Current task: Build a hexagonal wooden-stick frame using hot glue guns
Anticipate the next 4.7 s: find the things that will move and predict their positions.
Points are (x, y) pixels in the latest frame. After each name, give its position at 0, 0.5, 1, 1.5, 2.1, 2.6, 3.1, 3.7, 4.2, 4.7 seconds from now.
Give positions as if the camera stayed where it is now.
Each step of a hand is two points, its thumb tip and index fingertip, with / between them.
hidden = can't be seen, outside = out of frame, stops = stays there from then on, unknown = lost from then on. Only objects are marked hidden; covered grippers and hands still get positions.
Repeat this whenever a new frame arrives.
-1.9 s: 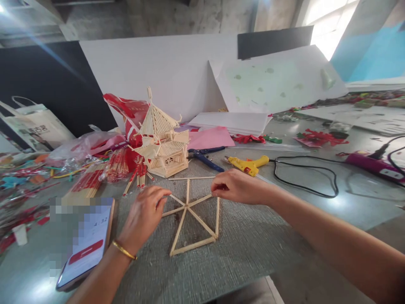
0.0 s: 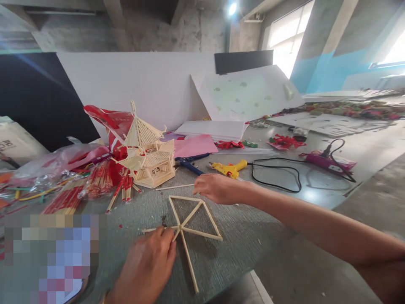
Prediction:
partial hexagonal wooden-stick frame: (180, 227) (181, 229) (181, 228) (180, 227) (180, 228) (180, 227) (183, 236) stops
left hand: (169, 241)/(173, 249) (172, 211)/(182, 208) (171, 214)/(176, 219) (155, 209)/(161, 209) (153, 213)/(154, 219) (151, 211)/(152, 214) (149, 207)/(152, 210) (166, 213)/(173, 211) (164, 209)/(169, 208) (158, 207)/(163, 207)
right hand: (201, 195)/(195, 199) (223, 242)/(215, 239) (219, 225)/(214, 230) (227, 249)/(219, 253) (211, 237)/(213, 245) (210, 234)/(214, 240) (291, 220)/(291, 225) (268, 150)/(269, 144) (205, 183)/(203, 188) unknown

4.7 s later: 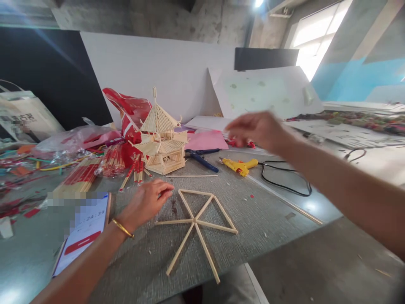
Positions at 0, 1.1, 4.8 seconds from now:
partial hexagonal wooden-stick frame: (195, 220) (195, 221) (187, 213)
left hand: (171, 191)/(175, 192) (177, 199)/(186, 194) (158, 183)/(161, 181)

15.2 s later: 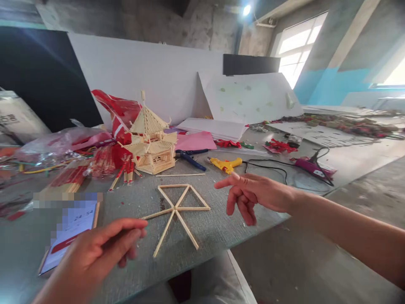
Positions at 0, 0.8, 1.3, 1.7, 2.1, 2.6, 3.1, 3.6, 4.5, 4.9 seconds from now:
right hand: (229, 179)/(214, 189) (199, 197)/(201, 201) (194, 169)/(194, 171) (195, 172)/(194, 175) (196, 182)/(199, 187) (201, 199)/(199, 194) (203, 199)/(201, 194) (209, 202)/(201, 194) (196, 173)/(195, 175) (202, 175)/(202, 178)

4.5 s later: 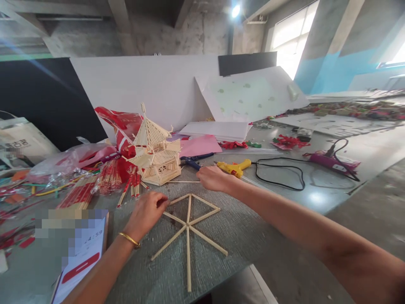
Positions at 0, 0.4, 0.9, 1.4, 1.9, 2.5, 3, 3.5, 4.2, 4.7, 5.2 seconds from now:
partial hexagonal wooden-stick frame: (188, 225) (185, 224) (183, 222) (183, 222) (183, 222) (183, 223) (182, 222) (182, 222) (181, 223) (182, 223) (180, 217)
single thin wooden stick: (189, 182) (192, 183) (195, 185) (185, 200) (188, 205) (216, 214) (218, 216) (220, 221) (212, 220) (214, 224) (213, 225)
left hand: (168, 201)/(168, 202) (166, 201)/(166, 207) (161, 197)/(163, 197) (167, 204)/(168, 204) (171, 210)/(173, 204) (168, 243)/(163, 245) (166, 237)/(162, 246) (165, 238)/(160, 246) (166, 239)/(160, 246) (165, 239)/(159, 246) (163, 226)/(161, 233)
right hand: (204, 181)/(203, 183) (210, 183)/(210, 186) (221, 186)/(220, 189) (206, 201)/(201, 199) (200, 193)/(201, 196) (225, 202)/(220, 205) (225, 203)/(221, 207) (225, 205)/(221, 209) (224, 208)/(221, 209) (224, 209)/(224, 214) (223, 209)/(225, 216)

